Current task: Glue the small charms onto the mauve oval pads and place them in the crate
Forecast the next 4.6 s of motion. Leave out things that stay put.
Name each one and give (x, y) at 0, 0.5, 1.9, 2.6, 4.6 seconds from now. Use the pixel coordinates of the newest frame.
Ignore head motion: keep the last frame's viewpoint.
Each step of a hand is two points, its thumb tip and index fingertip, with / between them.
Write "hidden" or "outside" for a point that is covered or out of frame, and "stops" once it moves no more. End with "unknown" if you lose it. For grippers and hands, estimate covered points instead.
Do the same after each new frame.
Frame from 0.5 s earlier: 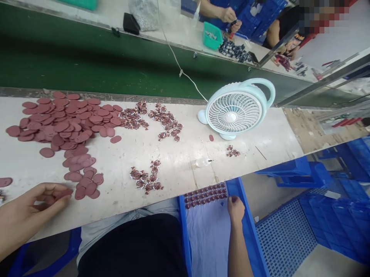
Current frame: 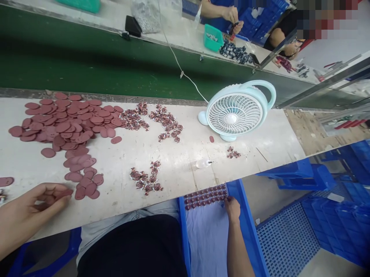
blue crate with white liner: (215, 232) (215, 232) (215, 232) (236, 254) (157, 221)
mauve oval pad: hidden (30, 203) (111, 205) (123, 224) (93, 201)

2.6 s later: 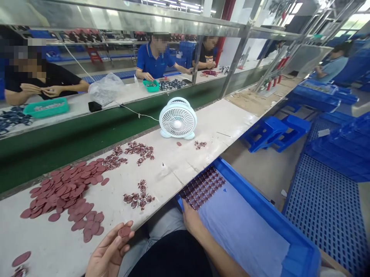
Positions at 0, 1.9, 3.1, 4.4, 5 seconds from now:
clear glue bottle: (165, 169) (165, 169) (141, 189) (130, 194) (153, 171)
blue crate with white liner: (240, 219) (140, 207) stops
mauve oval pad: (124, 232) (97, 228) (122, 209) (120, 210) (111, 214)
left hand: (127, 235)/(123, 224) (96, 228)/(98, 222) (118, 212)/(125, 204) (117, 213)/(124, 203) (108, 217)/(112, 209)

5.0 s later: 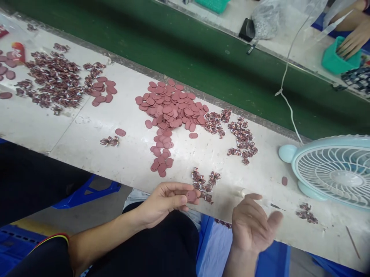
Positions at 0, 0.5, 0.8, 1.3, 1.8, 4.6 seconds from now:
mauve oval pad: (191, 195) (188, 193) (189, 193) (196, 204) (198, 207) hidden
small metal charm: hidden (219, 177) (220, 178) (204, 205) (202, 207) hidden
left hand: (189, 200)/(193, 189) (186, 196)/(190, 186) (188, 195)/(191, 186) (194, 209)/(198, 197) (197, 214)/(194, 211) (177, 197)/(165, 190)
right hand: (264, 209)/(263, 199) (223, 180)/(216, 172) (219, 178)/(219, 174) (201, 214)/(202, 206) (200, 214)/(198, 206) (259, 247)/(244, 237)

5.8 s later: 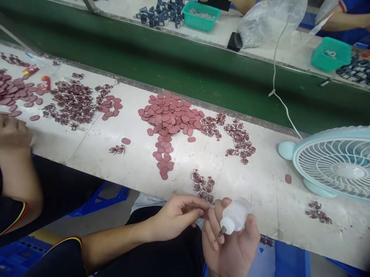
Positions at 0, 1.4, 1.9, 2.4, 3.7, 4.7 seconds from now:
clear glue bottle: (236, 215) (243, 235) (244, 236) (246, 237) (254, 200) (254, 200)
mauve oval pad: hidden (197, 206) (198, 206) (198, 204) (182, 192) (197, 210)
small metal charm: hidden hidden hidden hidden (214, 205) (200, 211)
left hand: (206, 210)/(212, 209) (194, 207)/(202, 200) (194, 207)/(202, 200) (195, 205)/(203, 198) (181, 192)/(186, 185) (194, 214)/(192, 210)
right hand: (254, 212)/(226, 203) (224, 227)/(219, 215) unknown

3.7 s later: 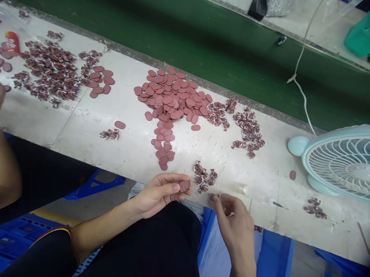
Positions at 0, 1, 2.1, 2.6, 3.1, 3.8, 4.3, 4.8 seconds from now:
clear glue bottle: (256, 195) (256, 195) (256, 195) (256, 195) (256, 195) (256, 195) (273, 209) (254, 218)
mauve oval pad: (184, 186) (200, 207) (231, 222) (222, 237) (221, 230) (218, 219) (218, 219) hidden
small metal charm: (214, 198) (204, 208) (233, 224) (223, 237) (221, 229) (218, 219) (218, 219) hidden
mauve oval pad: hidden hidden hidden (162, 156) (156, 163) (174, 183) (204, 205) (201, 201)
left hand: (183, 187)/(188, 179) (197, 212)/(194, 206) (172, 179)/(175, 170) (165, 163)/(163, 157) (157, 162)/(163, 156) (172, 183)/(175, 176) (201, 207)/(206, 197) (201, 192)/(205, 192)
right hand: (215, 198)/(220, 199) (203, 215)/(202, 204) (236, 231)/(240, 225) (222, 235)/(221, 235) (214, 218)/(215, 217) (249, 234)/(235, 231) (288, 210)/(268, 198) (256, 220)/(243, 203)

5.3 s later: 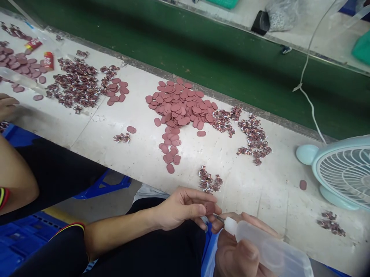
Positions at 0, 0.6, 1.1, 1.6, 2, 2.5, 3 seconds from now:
clear glue bottle: (269, 249) (267, 246) (270, 250) (282, 247) (267, 209) stops
mauve oval pad: (209, 208) (209, 208) (208, 208) (207, 205) (189, 185) (191, 191) (202, 205)
small metal charm: hidden hidden hidden hidden hidden (221, 181) (207, 205)
left hand: (207, 210)/(217, 201) (205, 210)/(217, 203) (205, 209)/(216, 202) (205, 207)/(215, 200) (187, 184)/(192, 179) (188, 191)/(194, 183) (200, 209)/(205, 197)
right hand: (249, 232)/(249, 220) (245, 230)/(246, 216) (248, 239)/(245, 219) (277, 241)/(262, 217) (281, 223)/(270, 203) (221, 179)/(222, 179) (205, 211)/(208, 209)

